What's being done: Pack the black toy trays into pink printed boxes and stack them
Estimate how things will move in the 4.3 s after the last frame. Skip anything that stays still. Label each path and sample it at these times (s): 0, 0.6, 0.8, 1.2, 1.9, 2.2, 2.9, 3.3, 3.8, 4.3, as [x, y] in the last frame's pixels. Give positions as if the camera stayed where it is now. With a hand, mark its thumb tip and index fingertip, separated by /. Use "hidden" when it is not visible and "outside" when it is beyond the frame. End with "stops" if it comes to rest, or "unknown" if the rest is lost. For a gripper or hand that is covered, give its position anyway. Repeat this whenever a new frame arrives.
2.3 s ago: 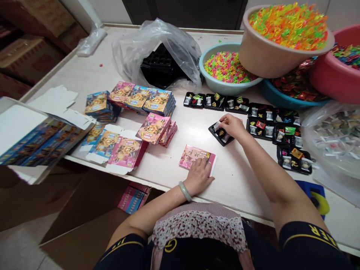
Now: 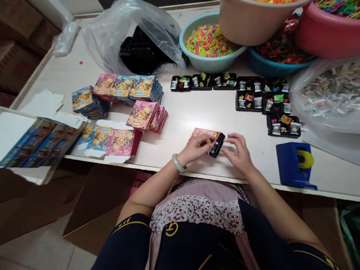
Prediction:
pink printed box: [206, 140] [212, 161] [213, 161] [213, 163] [218, 149] [225, 150] [226, 150] [228, 153] [204, 142] [173, 128]
pink printed box: [120, 143] [120, 143] [120, 143] [120, 143] [120, 143] [120, 143] [120, 143] [120, 143] [120, 143] [128, 148]
left hand: [214, 144]/[210, 148] [204, 153]/[204, 147] [204, 147]/[205, 148] [211, 151]/[209, 151] [211, 147]/[211, 141] [219, 149]/[219, 143] [219, 149]/[220, 143] [223, 158]/[236, 147] [200, 138]/[205, 132] [116, 152]/[108, 153]
right hand: [220, 148]/[219, 143] [224, 151]/[222, 148] [225, 150]/[224, 148] [223, 153]/[224, 152] [282, 166]/[280, 160] [310, 177]/[306, 175] [305, 184]/[302, 187] [239, 156]/[234, 149] [210, 151]/[204, 146] [172, 138]/[170, 135]

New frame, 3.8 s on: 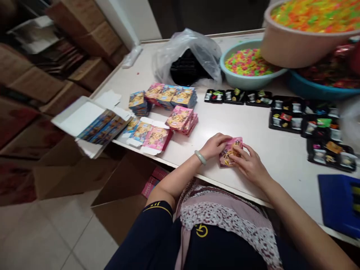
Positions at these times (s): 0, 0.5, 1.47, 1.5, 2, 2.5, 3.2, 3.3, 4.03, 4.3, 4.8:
pink printed box: [231, 151] [200, 132] [200, 127] stops
pink printed box: [156, 138] [158, 143] [232, 147] [233, 150] [233, 147] [236, 160] [224, 161] [227, 159] [238, 167] stops
left hand: [229, 146]/[234, 141] [150, 143]/[144, 143] [217, 147]/[225, 143] [219, 148]/[227, 143] [224, 146]/[221, 144] [231, 155]/[227, 140] [228, 167]/[227, 164] [231, 163]/[230, 160] [233, 157]/[234, 149] [231, 150]/[232, 146] [234, 152]/[232, 153]
right hand: [236, 161]/[230, 155] [200, 141]/[198, 138] [233, 150]/[237, 146] [233, 151]/[236, 148] [241, 155]/[246, 146] [244, 166]/[244, 161] [224, 162]/[223, 159] [228, 160]/[226, 157] [256, 164]/[252, 158] [254, 157]/[252, 151] [248, 157]/[249, 157]

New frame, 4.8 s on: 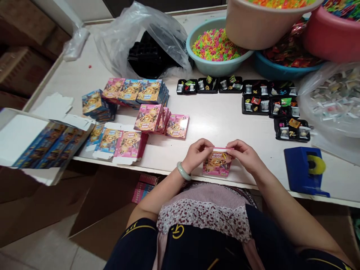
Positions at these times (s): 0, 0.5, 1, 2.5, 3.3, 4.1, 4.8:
pink printed box: [218, 162] [217, 161] [239, 147] [226, 142] [208, 132] [209, 128] [217, 133]
black toy tray: [256, 105] [256, 105] [256, 105] [256, 105] [254, 105] [244, 118] [235, 142]
left hand: [212, 148]/[211, 149] [211, 150]/[211, 144] [231, 142]/[227, 136] [215, 140]/[224, 138] [212, 142]/[221, 138] [220, 141]/[220, 142] [224, 137]/[219, 139]
right hand: [226, 150]/[227, 149] [233, 158]/[231, 150] [321, 180]/[316, 180] [247, 132]/[242, 130] [255, 113]/[252, 111] [238, 126]/[238, 116] [233, 152]/[226, 142]

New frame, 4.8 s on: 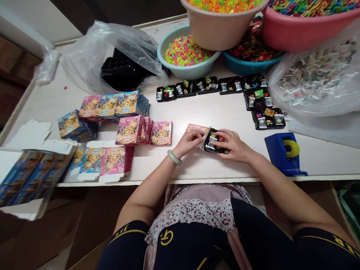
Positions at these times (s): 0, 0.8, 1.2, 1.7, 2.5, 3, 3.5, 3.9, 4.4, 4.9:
pink printed box: [198, 136] [197, 135] [199, 135] [210, 142] [207, 166] [205, 168] [206, 169] [218, 152] [219, 153] [223, 157]
left hand: [205, 139]/[201, 142] [208, 139]/[205, 142] [211, 140]/[209, 144] [211, 140]/[209, 143] [196, 154]/[198, 155] [202, 156]/[200, 157] [201, 162]/[200, 157] [207, 149]/[204, 144] [208, 149]/[204, 143] [212, 156]/[212, 152]
right hand: [218, 152]/[208, 143] [212, 152]/[207, 143] [223, 149]/[221, 147] [220, 151]/[218, 141] [217, 153]/[218, 153] [215, 156]/[216, 156] [220, 163]/[218, 157] [303, 167]/[301, 163] [302, 170]/[298, 171] [268, 179]/[264, 179]

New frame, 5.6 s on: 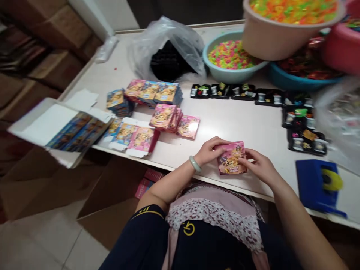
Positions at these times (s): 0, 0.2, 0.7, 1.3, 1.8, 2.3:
pink printed box: [232, 158] [207, 136] [186, 125] stops
pink printed box: [142, 140] [142, 140] [142, 143] [122, 149] [208, 142] [221, 137]
left hand: [226, 150]/[230, 145] [168, 134]/[164, 127] [126, 142]/[127, 144] [112, 140]/[113, 143] [203, 141]/[203, 139] [214, 141]/[217, 129]
right hand: [236, 156]/[237, 150] [214, 138]/[215, 133] [200, 135]/[201, 130] [192, 157]/[188, 157] [207, 142]/[209, 142] [219, 138]/[217, 138]

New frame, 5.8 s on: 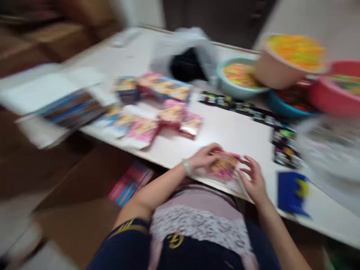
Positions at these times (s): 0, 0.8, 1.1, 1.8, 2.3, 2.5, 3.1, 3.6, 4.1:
pink printed box: [223, 165] [247, 162] [249, 168] [244, 155] [229, 150] [228, 150] [218, 146] [217, 146] [219, 144]
black toy tray: [287, 156] [287, 156] [287, 156] [287, 156] [289, 151] [287, 151] [260, 150] [255, 147] [253, 148]
left hand: [224, 159]/[227, 155] [238, 157]/[242, 151] [241, 163]/[244, 159] [240, 150]/[246, 144] [214, 147]/[226, 147] [226, 160]/[237, 154] [219, 158]/[226, 157] [225, 163]/[224, 161] [227, 155]/[224, 158]

